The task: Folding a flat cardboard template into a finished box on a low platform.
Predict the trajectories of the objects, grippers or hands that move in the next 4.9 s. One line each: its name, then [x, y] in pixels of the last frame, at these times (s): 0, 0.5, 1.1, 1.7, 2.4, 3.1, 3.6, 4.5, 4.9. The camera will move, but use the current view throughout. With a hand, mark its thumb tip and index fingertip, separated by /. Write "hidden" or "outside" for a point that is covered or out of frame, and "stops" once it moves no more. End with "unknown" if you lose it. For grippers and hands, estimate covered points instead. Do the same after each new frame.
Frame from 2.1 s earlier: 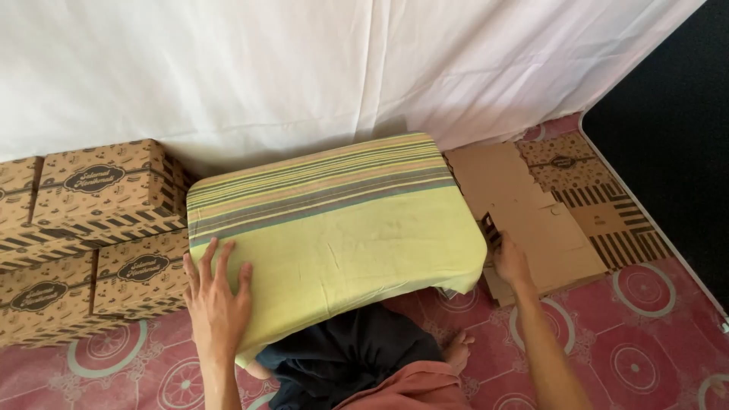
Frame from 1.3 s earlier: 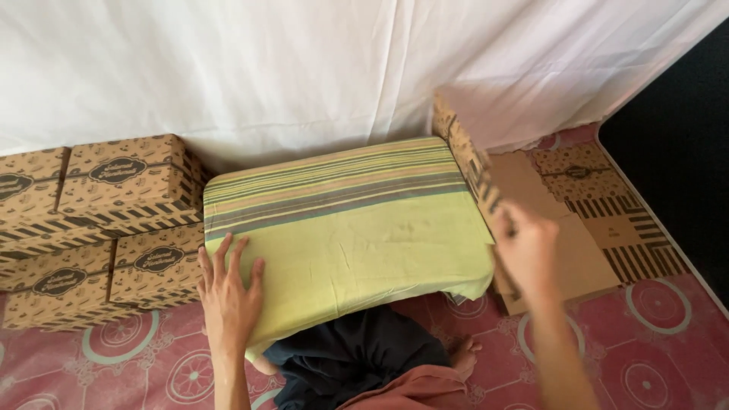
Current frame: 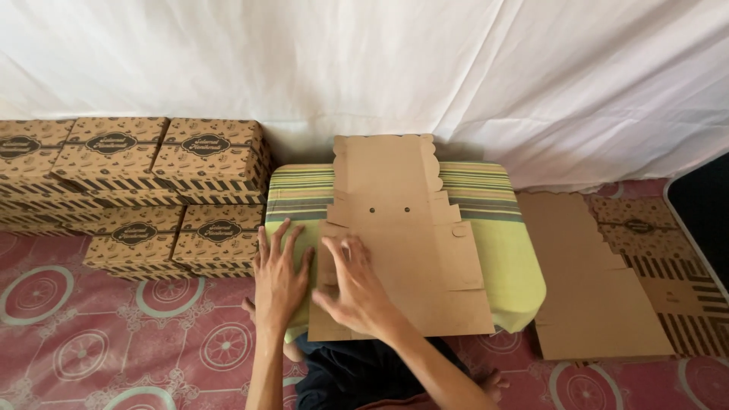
left hand: [314, 249]/[305, 229] [313, 248]/[307, 228] [394, 253]/[383, 219] [430, 304]/[413, 231] stops
right hand: [318, 298]/[325, 242] [473, 259]/[475, 232] [431, 240]/[434, 208] [418, 260]/[419, 225] [431, 262]/[427, 228] [419, 226]/[417, 196] [431, 274]/[425, 238] [430, 265]/[424, 230] [419, 242]/[414, 211]

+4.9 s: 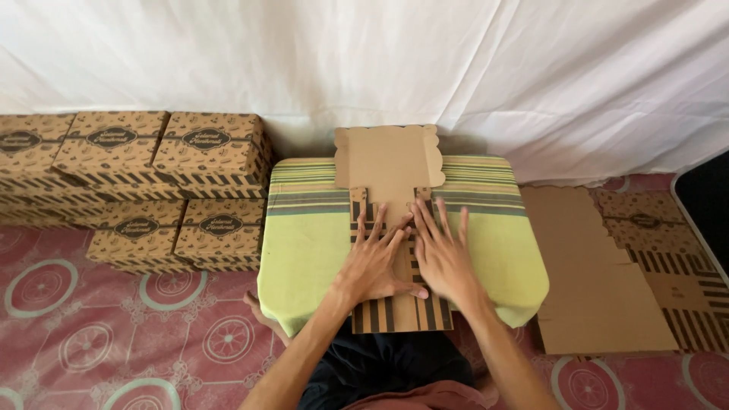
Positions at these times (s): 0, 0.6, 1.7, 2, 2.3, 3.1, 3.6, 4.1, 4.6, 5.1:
left hand: [431, 300]/[412, 228] [429, 298]/[407, 239] [405, 287]/[409, 234] [364, 259]/[388, 211] [359, 241]/[373, 214] [362, 240]/[375, 220] [369, 247]/[369, 225] [371, 220]/[364, 192] [366, 303]/[366, 266] [367, 234]/[366, 205]
right hand: [420, 238]/[415, 207] [427, 230]/[422, 195] [397, 240]/[392, 213] [369, 263]/[387, 212] [365, 300]/[375, 226] [368, 296]/[376, 233] [368, 298]/[372, 223] stops

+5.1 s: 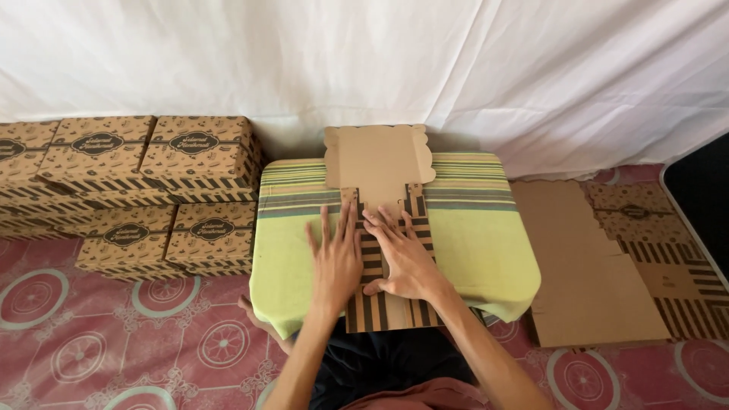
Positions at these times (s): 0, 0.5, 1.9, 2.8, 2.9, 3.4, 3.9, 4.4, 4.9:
left hand: [357, 234]/[355, 205] [354, 250]/[353, 221] [347, 319]/[359, 271] [367, 306]/[364, 267] [366, 308]/[366, 273] [393, 266]/[390, 238] [336, 251]/[347, 225] [298, 304]/[334, 279] [325, 330]/[328, 303]
right hand: [358, 302]/[364, 228] [357, 300]/[363, 227] [357, 294]/[364, 221] [361, 291]/[363, 225] [362, 283]/[363, 227] [397, 249]/[391, 224] [449, 232]/[443, 205] [477, 284]/[443, 247] [484, 313]/[456, 290]

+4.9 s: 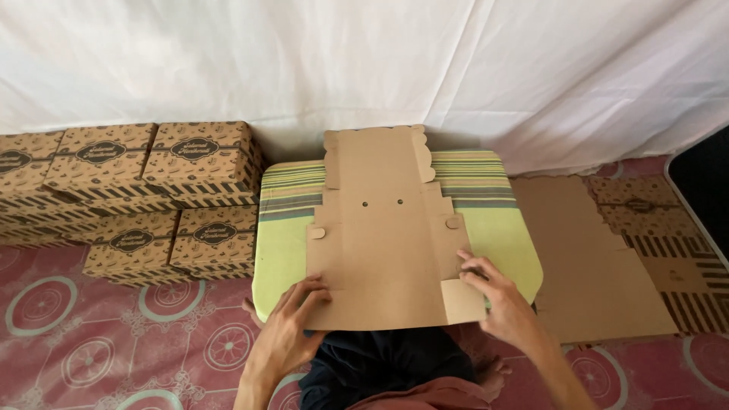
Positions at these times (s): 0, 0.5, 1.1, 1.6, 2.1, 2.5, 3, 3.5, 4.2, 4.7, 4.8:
brown cardboard box template: [386, 232] [386, 220] stops
left hand: [326, 327]/[329, 301] [335, 268]/[320, 241] [402, 293]/[400, 255] [366, 290]/[335, 251] [339, 280]/[325, 249] [360, 297]/[384, 254] [319, 275]/[312, 241] [388, 284]/[389, 256] [376, 285]/[386, 251] [331, 280]/[305, 236] [326, 291]/[298, 235]
right hand: [485, 309]/[456, 286] [461, 260]/[470, 239] [400, 302]/[402, 255] [412, 311]/[430, 246] [447, 307]/[436, 247] [409, 311]/[392, 253] [478, 300]/[463, 241] [413, 311]/[396, 256] [406, 310]/[391, 255] [465, 294]/[460, 229] [461, 275]/[477, 219]

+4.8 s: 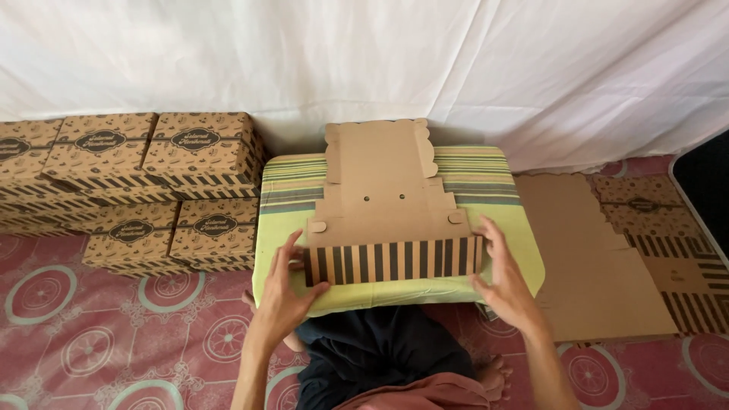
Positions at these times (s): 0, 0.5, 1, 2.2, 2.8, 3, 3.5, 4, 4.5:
left hand: [327, 285]/[299, 229] [293, 306]/[318, 288] [341, 274]/[330, 251] [342, 255]/[343, 245] [326, 253]/[334, 243] [330, 261]/[326, 246] [330, 262]/[316, 243] stops
right hand: [464, 272]/[481, 216] [491, 284]/[475, 276] [464, 272]/[477, 238] [452, 278]/[461, 253] [347, 274]/[341, 256] stops

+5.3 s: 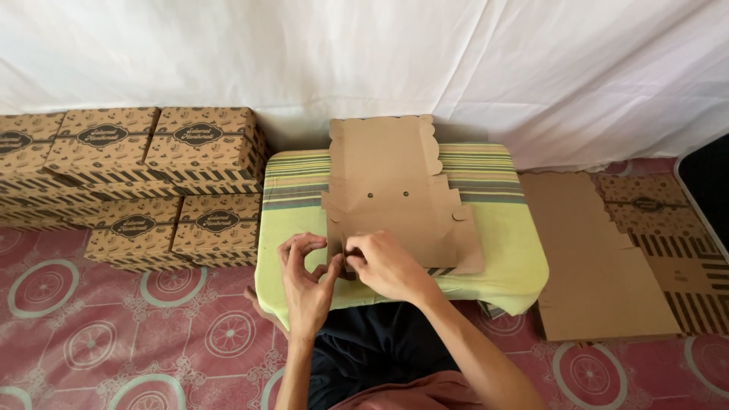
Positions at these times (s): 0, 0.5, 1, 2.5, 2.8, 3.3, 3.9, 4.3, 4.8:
left hand: [338, 256]/[326, 242] [345, 258]/[349, 256] [349, 261]/[351, 273] [457, 251]/[442, 260] [450, 248]/[440, 258] [447, 249]/[443, 254] [445, 249]/[444, 254] [445, 249]/[447, 252] [449, 248]/[447, 249]
right hand: [350, 257]/[358, 273] [363, 259]/[362, 266] [389, 241]/[386, 239] [453, 257]/[455, 248] [453, 260]/[459, 248] stops

